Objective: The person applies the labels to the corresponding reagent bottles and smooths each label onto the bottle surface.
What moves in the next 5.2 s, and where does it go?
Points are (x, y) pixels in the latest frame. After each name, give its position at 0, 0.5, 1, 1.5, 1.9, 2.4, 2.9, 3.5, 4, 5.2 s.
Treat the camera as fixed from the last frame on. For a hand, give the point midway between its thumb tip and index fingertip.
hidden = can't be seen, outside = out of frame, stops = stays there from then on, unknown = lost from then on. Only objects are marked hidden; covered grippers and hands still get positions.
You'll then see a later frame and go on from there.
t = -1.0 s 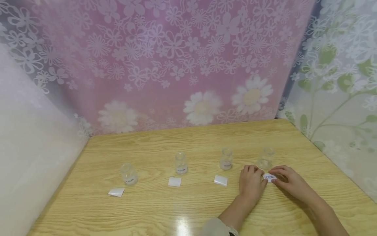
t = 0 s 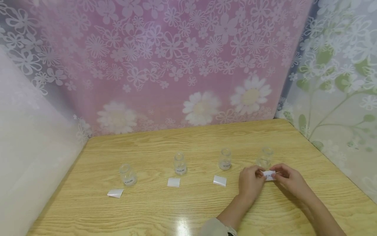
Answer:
white sticker label with writing: (269, 176) (272, 174) (270, 174) (269, 173) (269, 173) (269, 173) (273, 172) (277, 169) (276, 169) (270, 168)
left hand: (269, 173) (270, 172) (270, 173) (271, 172) (270, 172) (265, 173) (260, 172) (263, 175) (260, 176) (272, 169)
right hand: (275, 171) (277, 168) (275, 170) (272, 172) (274, 172) (276, 171) (280, 169) (288, 166) (287, 166) (279, 167)

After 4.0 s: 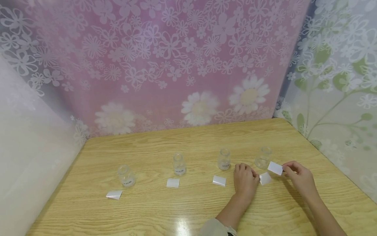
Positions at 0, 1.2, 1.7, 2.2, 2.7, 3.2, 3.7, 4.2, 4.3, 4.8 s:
white sticker label with writing: (275, 168) (269, 168) (266, 167) (267, 167) (269, 165) (268, 164) (267, 164) stops
left hand: (259, 176) (271, 169) (269, 167) (265, 166) (267, 166) (266, 166) (266, 164) (265, 164) (264, 163) (263, 158)
right hand: (286, 166) (278, 166) (274, 166) (276, 166) (278, 164) (275, 164) (274, 163) (273, 163) (273, 163) (272, 160)

